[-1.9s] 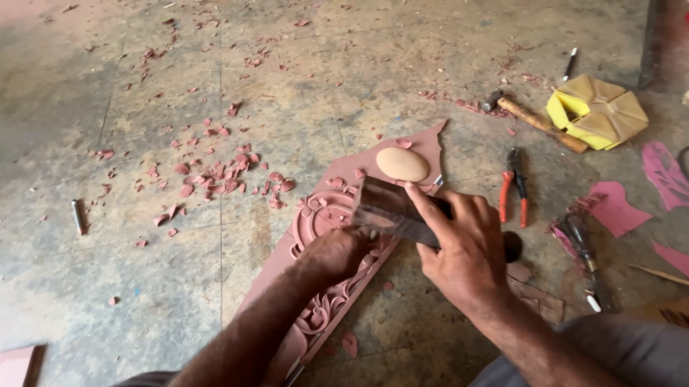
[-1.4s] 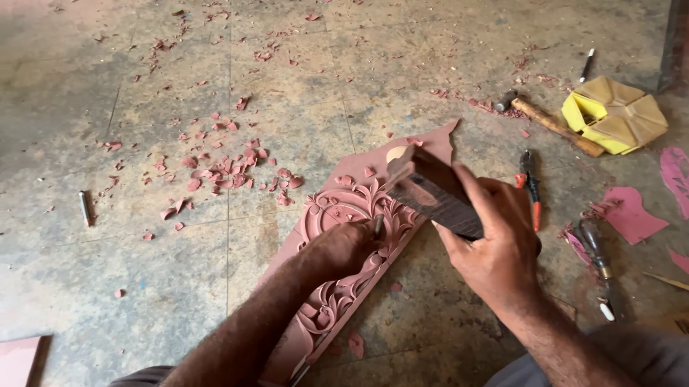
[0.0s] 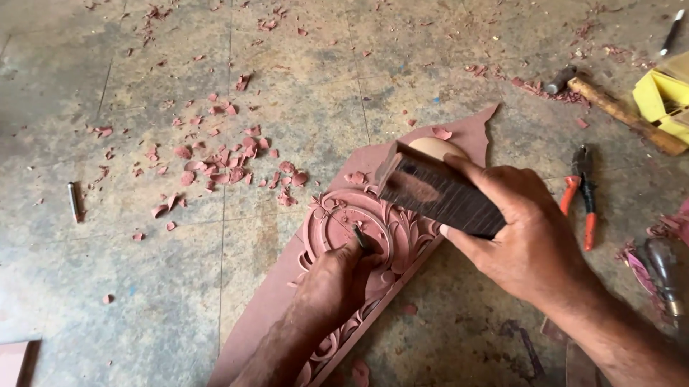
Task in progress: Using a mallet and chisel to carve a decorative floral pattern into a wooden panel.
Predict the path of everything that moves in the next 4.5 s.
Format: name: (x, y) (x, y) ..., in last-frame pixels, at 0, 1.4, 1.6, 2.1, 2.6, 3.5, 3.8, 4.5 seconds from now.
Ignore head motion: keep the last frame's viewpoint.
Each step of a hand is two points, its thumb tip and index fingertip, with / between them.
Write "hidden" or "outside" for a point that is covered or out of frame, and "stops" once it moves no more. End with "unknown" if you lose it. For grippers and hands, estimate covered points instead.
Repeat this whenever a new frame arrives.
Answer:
dark wooden mallet: (452, 198) (456, 205) (459, 206) (458, 206) (429, 224) (419, 236) (454, 214) (460, 215)
small steel carving chisel: (361, 239) (343, 233) (357, 248) (354, 244) (358, 254) (365, 269) (366, 258) (356, 244)
left hand: (377, 264)/(374, 257) (347, 244)/(344, 237) (363, 267)/(368, 264) (357, 266)/(362, 266) (354, 275)/(363, 262) (363, 278)/(376, 267) (376, 275)/(378, 264) (364, 254)/(366, 253)
right hand: (448, 233)/(458, 160) (449, 240)/(466, 173) (448, 236)/(470, 164) (449, 233)/(471, 164) (428, 249)/(434, 193) (424, 254)/(410, 203) (445, 245)/(455, 174) (452, 238)/(461, 183)

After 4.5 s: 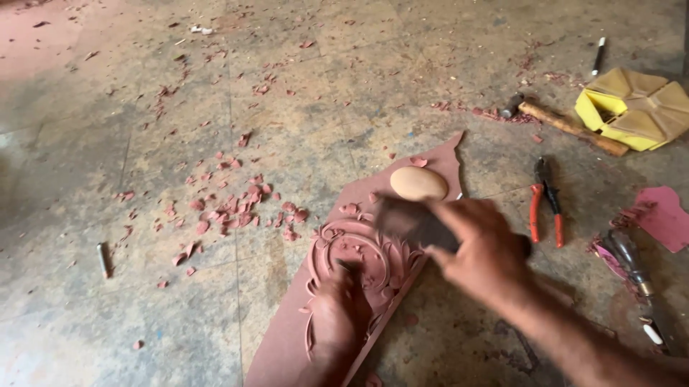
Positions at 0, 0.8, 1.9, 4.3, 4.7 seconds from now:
dark wooden mallet: (433, 228) (505, 214) stops
small steel carving chisel: (347, 267) (180, 299) hidden hidden hidden
left hand: (354, 275)/(357, 275) (218, 301)/(217, 291) (334, 373)/(325, 333) unknown

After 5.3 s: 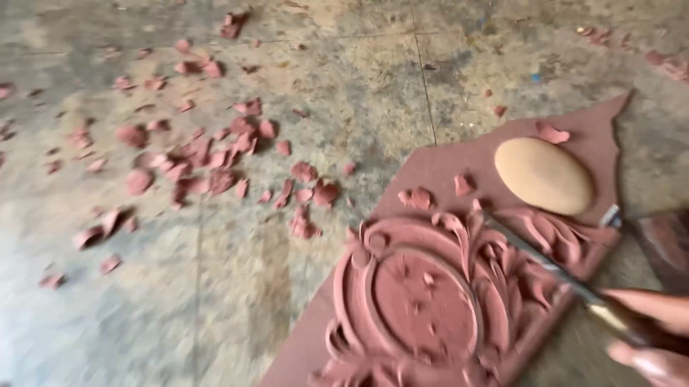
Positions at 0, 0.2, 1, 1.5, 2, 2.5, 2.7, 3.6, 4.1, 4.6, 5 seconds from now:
wooden-handled flat chisel: hidden (563, 330) (447, 249) (454, 248) (448, 248) (450, 252) (450, 259) (473, 276) (475, 275) (448, 252) (468, 264)
left hand: (383, 334)/(394, 321) (400, 337)/(414, 322) (441, 311)/(433, 296) (434, 310)/(434, 303) (432, 315)/(432, 307) (431, 334)/(433, 324) (430, 337)/(436, 325) (420, 342)/(433, 329) (448, 356)/(468, 317) (433, 317)/(436, 289) (442, 332)/(450, 309)

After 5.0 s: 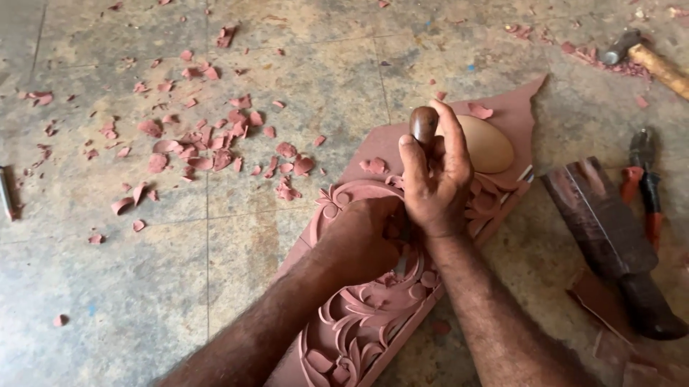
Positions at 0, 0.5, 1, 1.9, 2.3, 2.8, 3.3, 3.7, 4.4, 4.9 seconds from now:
wooden-handled flat chisel: (412, 191) (401, 195) (487, 202) (374, 196) (357, 195) (387, 198) (411, 185) (417, 194) (452, 219) (421, 209)
left hand: (396, 244)/(403, 229) (395, 255)/(392, 241) (386, 277)/(382, 260) (368, 259)/(371, 239) (365, 253)/(367, 238) (381, 259)/(384, 243) (397, 239)/(406, 229) (393, 249)/(400, 238) (411, 260)/(418, 245) (391, 260)/(398, 240)
right hand: (406, 141)/(429, 105) (393, 148)/(414, 102) (497, 140)/(527, 87) (356, 158)/(366, 98) (331, 152)/(329, 89) (371, 149)/(378, 122) (404, 137)/(415, 104) (419, 151)/(433, 122) (480, 181)/(501, 162) (434, 164)/(444, 132)

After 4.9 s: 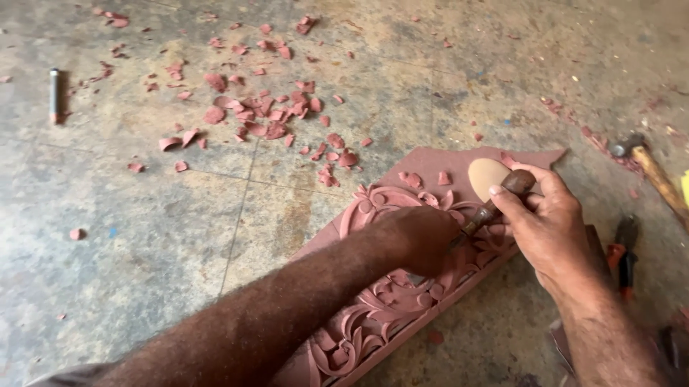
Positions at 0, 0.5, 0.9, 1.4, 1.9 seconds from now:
wooden-handled flat chisel: (472, 227) (428, 216) (422, 223) (426, 232) (415, 214)
left hand: (435, 264)/(440, 249) (394, 270)/(404, 261) (393, 274)/(398, 263) (386, 266)/(404, 256) (385, 270)/(396, 255)
right hand: (496, 192)/(506, 169) (440, 180)/(447, 140) (426, 198)/(437, 153) (438, 213)/(462, 159) (420, 181)/(431, 140)

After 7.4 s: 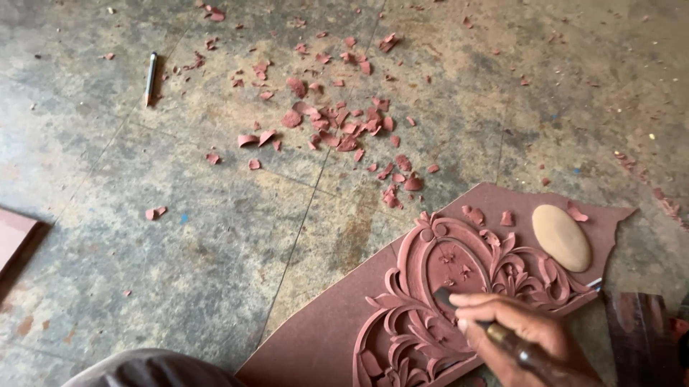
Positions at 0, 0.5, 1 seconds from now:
wooden-handled flat chisel: (502, 336) (499, 357) (564, 335)
right hand: (476, 334)/(466, 321) (473, 354)/(466, 348) (518, 323)/(510, 310)

